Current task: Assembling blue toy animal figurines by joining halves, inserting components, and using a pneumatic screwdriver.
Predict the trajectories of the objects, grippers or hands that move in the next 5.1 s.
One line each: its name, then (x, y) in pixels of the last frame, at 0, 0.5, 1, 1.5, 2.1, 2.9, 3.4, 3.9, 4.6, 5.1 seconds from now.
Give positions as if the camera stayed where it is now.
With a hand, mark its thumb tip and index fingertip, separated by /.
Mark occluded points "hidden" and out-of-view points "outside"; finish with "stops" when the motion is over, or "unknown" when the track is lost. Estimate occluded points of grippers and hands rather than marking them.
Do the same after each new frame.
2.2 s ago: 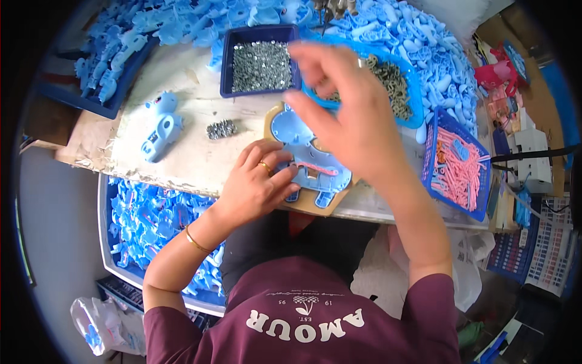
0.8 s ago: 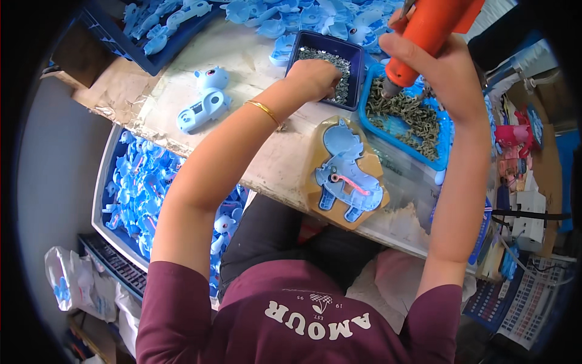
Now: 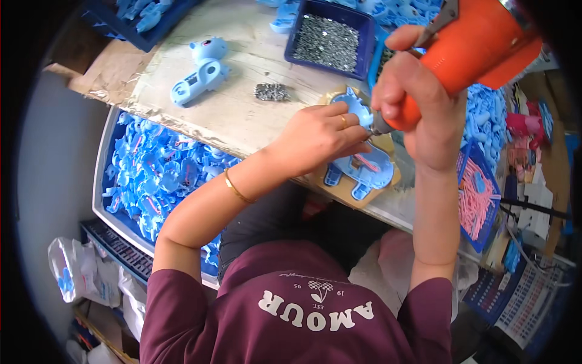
orange electric screwdriver: (459, 56) (459, 65) (460, 80) (467, 91) (466, 112) (398, 47) hidden hidden hidden hidden
black and silver pneumatic screwdriver with blue hose: hidden hidden hidden hidden hidden hidden (474, 65) (438, 104) (464, 104) (440, 104)
left hand: (362, 148)/(357, 138) (367, 151)/(361, 143) (369, 167)/(359, 156) (370, 173)/(357, 161) (362, 183)/(362, 165) (341, 176)/(349, 157) (340, 179)/(353, 156) (340, 178)/(354, 156) (341, 146)/(340, 143) (332, 147)/(339, 143)
right hand: (402, 55)/(391, 38) (392, 69)/(400, 54) (395, 90)/(401, 70) (398, 110)/(396, 89) (413, 128)/(418, 108) (475, 70)/(471, 38) unknown

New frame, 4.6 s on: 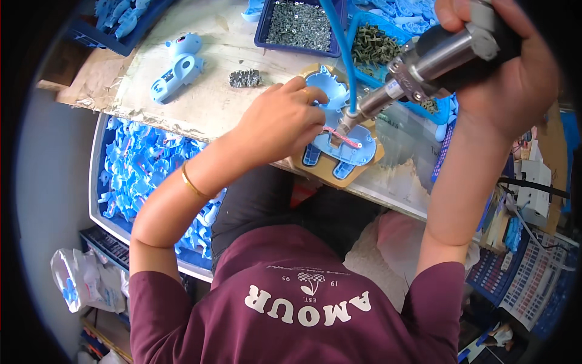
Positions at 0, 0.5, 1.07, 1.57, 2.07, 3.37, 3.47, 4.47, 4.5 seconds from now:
black and silver pneumatic screwdriver with blue hose: (436, 62) (411, 65) (383, 70) (475, 59) outside stops
blue toy animal half with pink lever: (338, 132) (339, 133) (335, 133) (329, 124) (321, 136) hidden hidden hidden hidden
small blue toy leg piece: hidden hidden hidden hidden hidden (348, 146) (345, 147) (349, 159) (344, 167)
left hand: (317, 125)/(316, 121) (310, 127)/(316, 122) (306, 120)/(325, 112) (248, 77)/(246, 73) (292, 163)/(299, 151) (326, 175)/(345, 155) (325, 176)/(342, 156) (329, 191)/(343, 175) (326, 196)/(341, 181)

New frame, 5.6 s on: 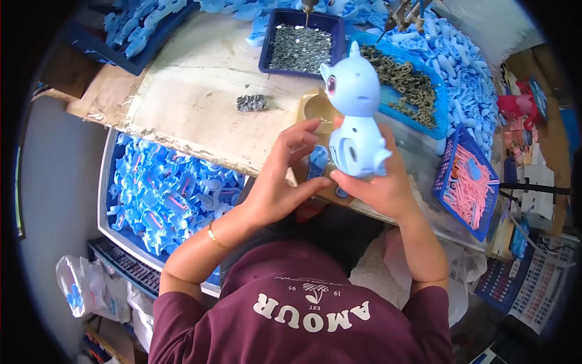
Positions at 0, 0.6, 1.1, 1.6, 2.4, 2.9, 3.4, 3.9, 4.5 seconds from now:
blue toy animal half: (356, 118) (330, 141) stops
small olive plastic ring part: hidden hidden hidden hidden (406, 107) (361, 138) (355, 140) (355, 139) (363, 153)
pink plastic lever: hidden hidden hidden hidden hidden hidden hidden (409, 161) (374, 155)
left hand: (323, 181)/(315, 140) (292, 151)/(292, 124) (337, 177)/(350, 142) (336, 178)/(351, 146) (355, 164)/(367, 131) (351, 127)/(354, 127) (350, 145)/(358, 140) (351, 139)/(354, 139) (360, 139)/(360, 143)
right hand: (335, 176)/(347, 124) (344, 184)/(350, 138) (354, 184)/(364, 147) (359, 181)/(364, 149) (406, 109)/(400, 106) (434, 154)/(435, 148) (466, 182)/(467, 181) (417, 168)/(420, 160) (375, 159)/(378, 155)

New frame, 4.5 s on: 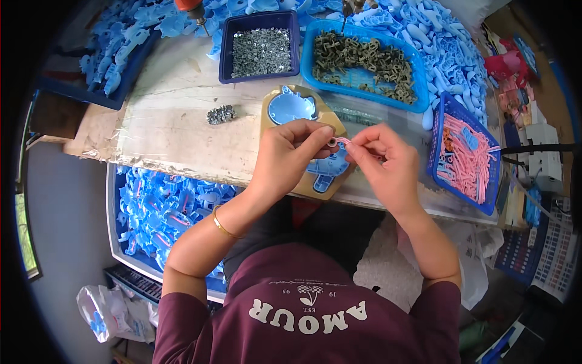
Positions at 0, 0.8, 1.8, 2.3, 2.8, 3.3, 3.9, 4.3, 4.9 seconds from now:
orange electric screwdriver: (189, 5) (189, 5) (189, 5) (189, 5) outside outside (372, 18) (386, 40) (408, 65)
blue toy animal half: (309, 141) (309, 141) (303, 135) (298, 137) (284, 138) (284, 138) (284, 138) (295, 140) (304, 142)
small olive plastic ring part: (331, 142) (293, 147) hidden hidden (294, 147) stops
pink plastic lever: (346, 142) (301, 148) (315, 150) (312, 151) (308, 153) stops
left hand: (327, 129)/(331, 133) (257, 112)/(267, 111) (291, 171)/(296, 151) (286, 166)/(292, 146) (270, 67)/(272, 55) (272, 59)/(269, 55) (318, 135)/(309, 122) (322, 166)/(317, 149) (324, 167)/(319, 152)
right hand: (349, 146)/(351, 141) (301, 155)/(305, 149) (329, 155)/(331, 153) (278, 103)/(287, 55) outside (267, 11)/outside (281, 39)/(286, 21) (296, 79)/(295, 55) (333, 99)/(335, 87)

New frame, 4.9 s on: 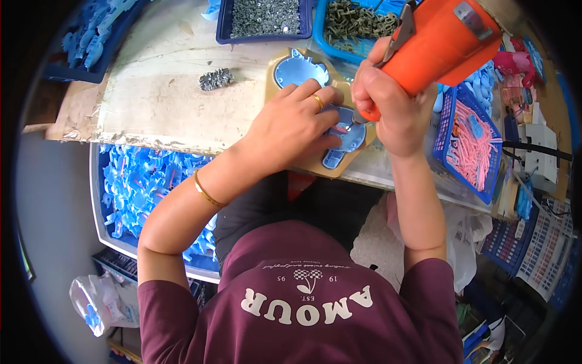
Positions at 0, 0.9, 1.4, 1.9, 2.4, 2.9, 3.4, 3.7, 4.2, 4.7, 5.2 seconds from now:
black and silver pneumatic screwdriver with blue hose: hidden hidden (397, 15) (374, 40) (430, 23) (423, 18) (413, 20) (364, 28) (440, 15) outside hidden
blue toy animal half: (323, 114) (319, 111) (318, 113) (318, 116) (315, 112) (321, 115) (322, 115) (317, 114) (319, 114) (304, 112) (129, 186)
pink plastic lever: (340, 128) (340, 128) (340, 128) (340, 128) (340, 128) (340, 128) (340, 128) (340, 128) (340, 128) (316, 124) hidden
left hand: (332, 142)/(329, 125) (310, 156)/(319, 127) (316, 157)/(323, 123) (315, 155)/(321, 124) (307, 143)/(293, 117) (318, 131)/(312, 113) (303, 126)/(291, 119) (282, 124)/(274, 118) (237, 82)/(235, 76) (284, 143)/(290, 129) (120, 215)/(114, 193)

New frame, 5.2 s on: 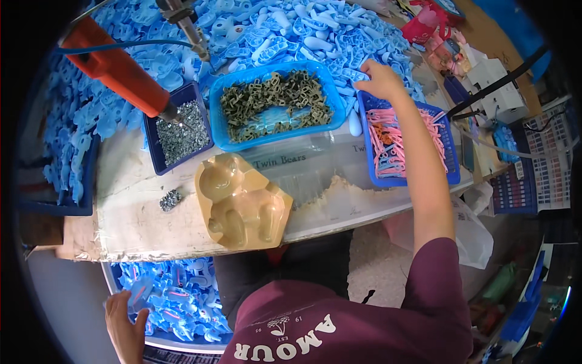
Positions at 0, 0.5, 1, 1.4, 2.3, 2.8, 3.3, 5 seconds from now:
ribbed blue toy leg piece: (361, 76) (283, 190) (245, 211) (267, 216) (265, 217) (386, 191) (514, 162) hidden
smooth blue toy leg piece: hidden hidden hidden hidden (332, 213) (412, 216) (516, 165) hidden
left hand: (141, 314)/(132, 300) (272, 235)/(285, 212) (244, 244)/(243, 224) (268, 244)/(265, 221) (272, 246)/(273, 236) (301, 246)/(312, 232) (297, 233)/(309, 224) (216, 237)/(212, 230)
right hand: (355, 82)/(362, 68) (295, 197)/(276, 183) (348, 27)/(342, 14) (344, 31)/(346, 25) (329, 195)/(325, 190) (403, 183)/(397, 186) (520, 150)/(518, 165) (264, 222)/(244, 204)

